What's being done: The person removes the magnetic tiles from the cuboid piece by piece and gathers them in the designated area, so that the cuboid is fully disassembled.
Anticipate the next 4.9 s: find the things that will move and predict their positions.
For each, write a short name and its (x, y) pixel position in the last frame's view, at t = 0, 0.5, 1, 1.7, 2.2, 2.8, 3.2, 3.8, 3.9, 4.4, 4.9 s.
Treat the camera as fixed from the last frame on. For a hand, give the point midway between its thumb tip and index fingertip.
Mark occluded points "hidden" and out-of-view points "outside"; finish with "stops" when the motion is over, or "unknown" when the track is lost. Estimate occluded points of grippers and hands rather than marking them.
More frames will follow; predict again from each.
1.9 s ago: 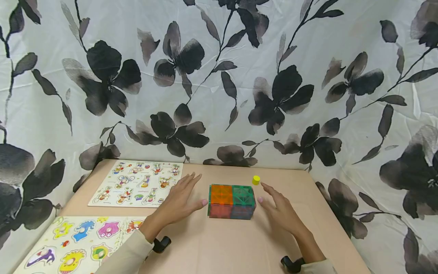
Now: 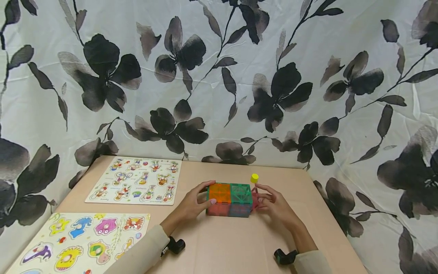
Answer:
pink square magnetic tile: (255, 198) (252, 199) (254, 199) (261, 197) (264, 190) stops
green square magnetic tile: (242, 193) (242, 193) (242, 193) (242, 193) (242, 193) (242, 193) (242, 193) (240, 192) (241, 191) (245, 184) (267, 178)
right hand: (257, 193) (251, 193) (254, 193) (266, 194) (271, 185) (271, 185) (250, 192) (246, 194) (246, 193) (253, 185) (275, 179)

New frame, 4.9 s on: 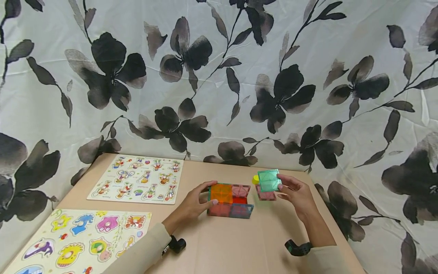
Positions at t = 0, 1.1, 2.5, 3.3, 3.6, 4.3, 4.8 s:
green square magnetic tile: (269, 180) (287, 190) stops
blue square magnetic tile: (241, 211) (241, 211) (240, 211) (241, 214) (249, 216) (283, 201) (301, 194)
right hand: (278, 182) (295, 191) (248, 207) (248, 214) (256, 213) (294, 201) (313, 197)

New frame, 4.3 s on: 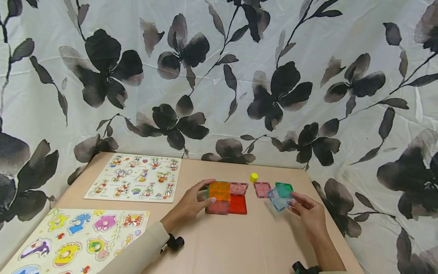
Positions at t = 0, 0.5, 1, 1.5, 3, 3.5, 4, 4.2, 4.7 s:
blue square magnetic tile: (281, 198) (299, 191) (305, 189) (307, 193) stops
pink square magnetic tile: (238, 189) (238, 189) (238, 189) (238, 189) (238, 189) (238, 189) (238, 188) (239, 186) (249, 187)
right hand: (292, 198) (310, 194) (317, 194) (319, 196) (247, 185) (241, 184) (244, 184) (246, 183) (256, 185)

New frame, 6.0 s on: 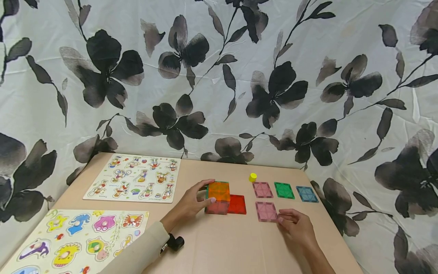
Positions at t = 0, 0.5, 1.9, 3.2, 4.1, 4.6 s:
red square magnetic tile: (237, 204) (237, 204) (239, 206) (273, 209) (295, 212) (293, 213)
right hand: (279, 217) (268, 208) (237, 211) (280, 207) (302, 212) (301, 213)

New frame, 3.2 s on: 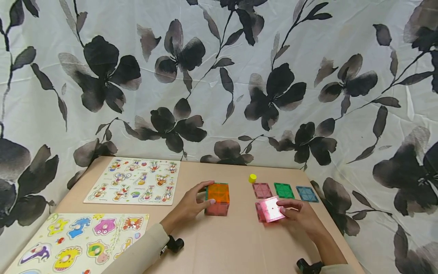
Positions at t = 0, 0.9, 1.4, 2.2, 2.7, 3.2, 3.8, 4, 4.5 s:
red square magnetic tile: (272, 209) (295, 212) (292, 213) stops
orange square magnetic tile: (218, 193) (218, 193) (218, 193) (218, 193) (218, 193) (218, 192) (217, 192) (217, 192) (226, 188)
right hand: (279, 208) (301, 212) (301, 213) (247, 199) (223, 196) (223, 193) (223, 192) (223, 192) (233, 189)

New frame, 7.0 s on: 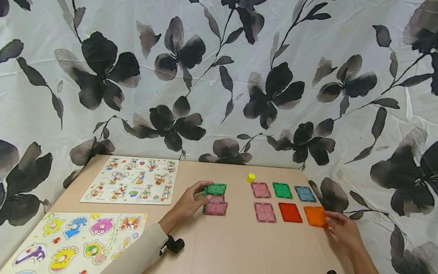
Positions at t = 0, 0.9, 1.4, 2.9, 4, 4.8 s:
pink square magnetic tile: (216, 209) (216, 209) (216, 209) (256, 229) (264, 238) (264, 238)
right hand: (327, 216) (263, 202) (229, 207) (260, 221) (265, 224) (225, 197)

